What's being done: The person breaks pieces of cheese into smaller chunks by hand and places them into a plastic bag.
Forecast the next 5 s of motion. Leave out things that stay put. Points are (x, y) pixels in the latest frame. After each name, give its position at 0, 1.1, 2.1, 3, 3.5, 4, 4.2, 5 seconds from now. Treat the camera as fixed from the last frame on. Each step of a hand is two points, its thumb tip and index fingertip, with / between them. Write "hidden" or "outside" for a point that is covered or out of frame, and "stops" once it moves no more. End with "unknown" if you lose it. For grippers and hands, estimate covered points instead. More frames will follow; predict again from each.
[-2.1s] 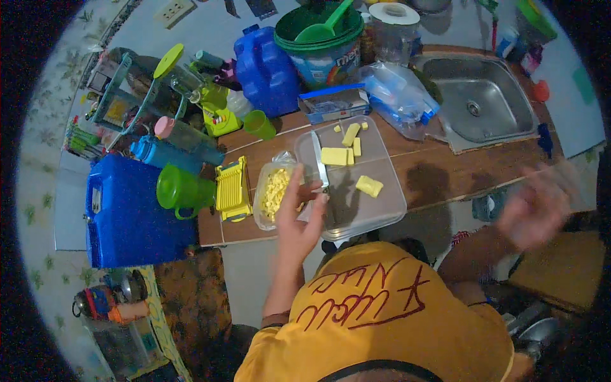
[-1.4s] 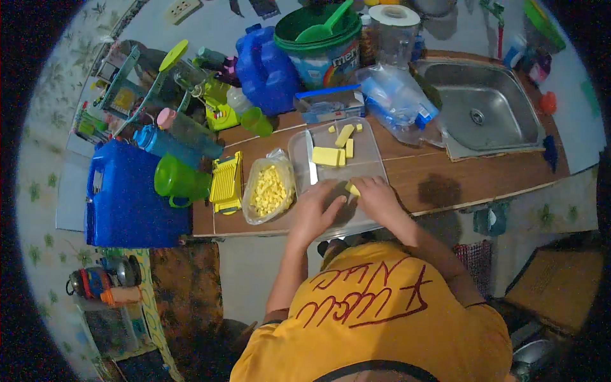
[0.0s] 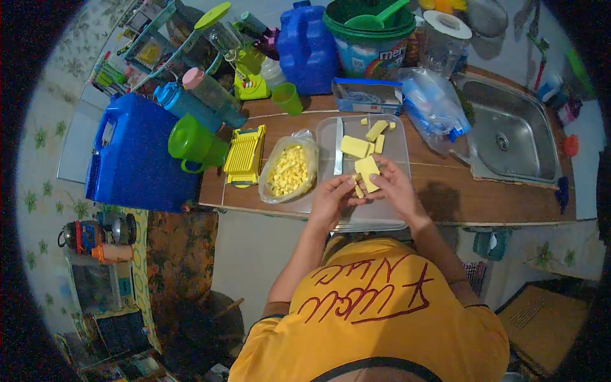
yellow cheese slab: (368, 174) (374, 182) stops
narrow strip of cheese: (358, 186) (347, 189) (345, 199) (287, 205) (287, 203) (286, 203) (283, 205) (292, 205)
left hand: (352, 178)/(360, 175) (345, 175)/(351, 175) (346, 186)/(352, 186) (280, 192)/(290, 190) (275, 182)/(293, 179) (276, 182)/(294, 179) (272, 183)/(290, 176) (275, 181)/(292, 171)
right hand: (375, 173)/(372, 156) (377, 181)/(376, 165) (359, 189)/(350, 166) (297, 161)/(291, 149) (296, 189)/(297, 175) (296, 184)/(297, 175) (296, 183)/(294, 175) (297, 193)/(290, 185)

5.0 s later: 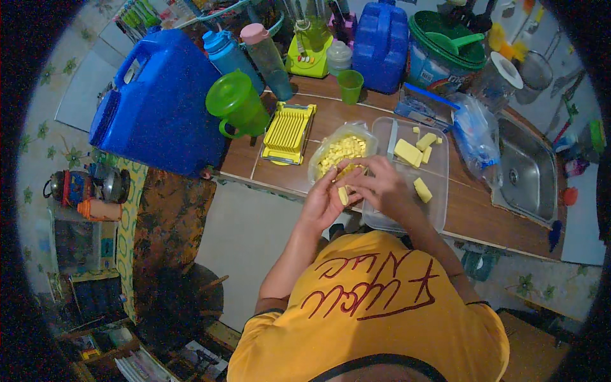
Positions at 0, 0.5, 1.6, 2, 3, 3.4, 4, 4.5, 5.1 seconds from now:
narrow strip of cheese: (344, 195) (343, 192) (351, 193) (351, 193) (364, 193) (365, 190) (346, 195) (328, 205) (327, 205)
left hand: (332, 167)/(351, 160) (342, 172)/(355, 171) (352, 174)/(358, 172) (351, 172)/(358, 174) (362, 172)/(372, 171) (366, 169)/(374, 172) (345, 174)/(350, 174) (321, 184)/(331, 181) (324, 184)/(331, 185)
right hand: (360, 185)/(355, 175) (371, 172)/(363, 166) (366, 179)/(363, 167) (368, 179)/(366, 169) (378, 178)/(377, 167) (384, 175)/(383, 165) (362, 180)/(360, 170) (335, 183)/(332, 176) (337, 180)/(331, 174)

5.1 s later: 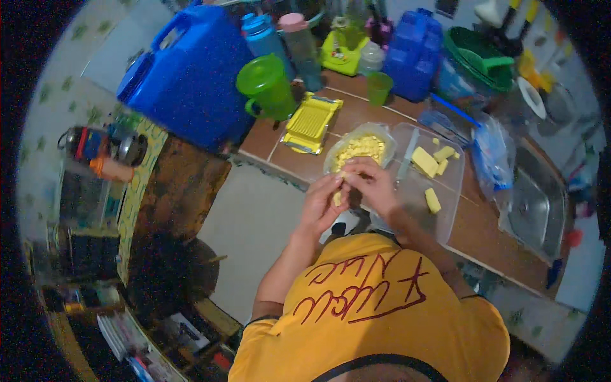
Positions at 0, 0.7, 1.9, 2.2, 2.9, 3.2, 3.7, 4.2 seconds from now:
right hand: (351, 174)/(347, 167) (354, 180)/(354, 172) (361, 178)/(360, 166) (360, 174)/(359, 165) (361, 180)/(357, 168) (361, 179)/(358, 170) (371, 157)/(365, 153) (368, 152)/(372, 147)

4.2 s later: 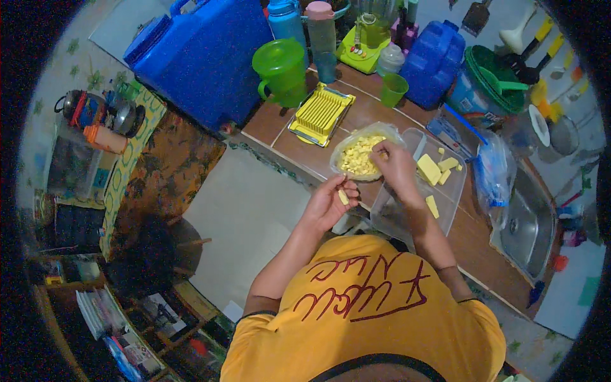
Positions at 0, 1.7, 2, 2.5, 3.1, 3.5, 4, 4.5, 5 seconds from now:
narrow strip of cheese: (343, 196) (367, 169) (381, 163) (378, 162) (373, 164) (372, 156) (369, 152) (362, 160) (370, 162)
left hand: (341, 173)/(349, 175) (360, 165)/(366, 165) (358, 151)/(359, 151) (373, 157)/(373, 164) (362, 154)/(368, 164) (338, 154)/(336, 150) (339, 166)/(341, 157) (359, 163)/(355, 157) (356, 161)/(354, 154)
right hand: (378, 151)/(381, 147) (381, 174)/(384, 153) (385, 168)/(389, 149) (382, 168)/(388, 146) (385, 166)/(386, 146) (379, 159)/(380, 144) (372, 157)/(373, 141) (370, 160)/(370, 143) (379, 155)/(376, 142)

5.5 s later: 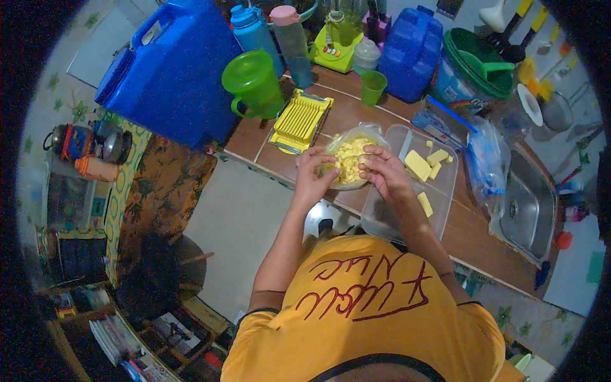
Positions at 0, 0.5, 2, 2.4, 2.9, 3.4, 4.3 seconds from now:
narrow strip of cheese: (362, 166) (348, 168) (348, 177) (343, 180) (342, 178) (346, 178) hidden
left hand: (336, 169)/(334, 157) (346, 173)/(340, 164) (344, 182)/(341, 172) (341, 184)/(339, 174) (340, 184)/(338, 174) (340, 184)/(333, 167) (306, 175)/(303, 165)
right hand: (371, 157)/(367, 146) (359, 168)/(359, 151) (359, 174)/(351, 166) (352, 177)/(347, 169) (351, 173)/(347, 167) (352, 171)/(349, 164) (363, 214)/(357, 179)

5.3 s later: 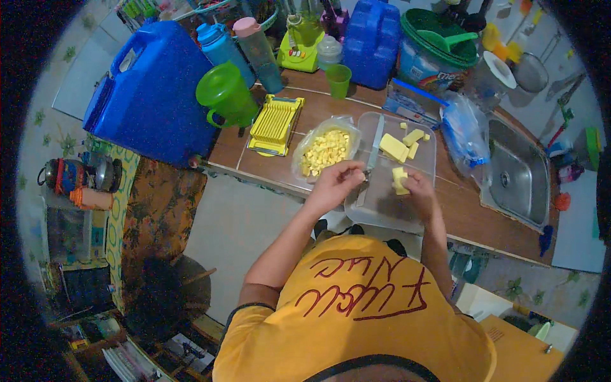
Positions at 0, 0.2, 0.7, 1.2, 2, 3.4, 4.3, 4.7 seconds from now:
yellow cheese slab: (400, 180) (392, 175) (362, 172) (359, 181) (369, 173) (351, 147) (354, 138) (350, 145)
left hand: (363, 174)/(364, 163) (373, 174)/(373, 166) (362, 176)/(362, 163) (350, 181)/(353, 174) (342, 173)/(346, 165) (312, 164)/(321, 156) (317, 157)/(314, 152) (300, 159)/(300, 154)
right hand: (403, 178)/(401, 168) (400, 172)/(394, 161) (369, 183)/(370, 153) (366, 181)/(363, 155) (354, 178)/(356, 159) (339, 149)/(339, 140) (347, 128)/(341, 121) (352, 141)/(348, 123)

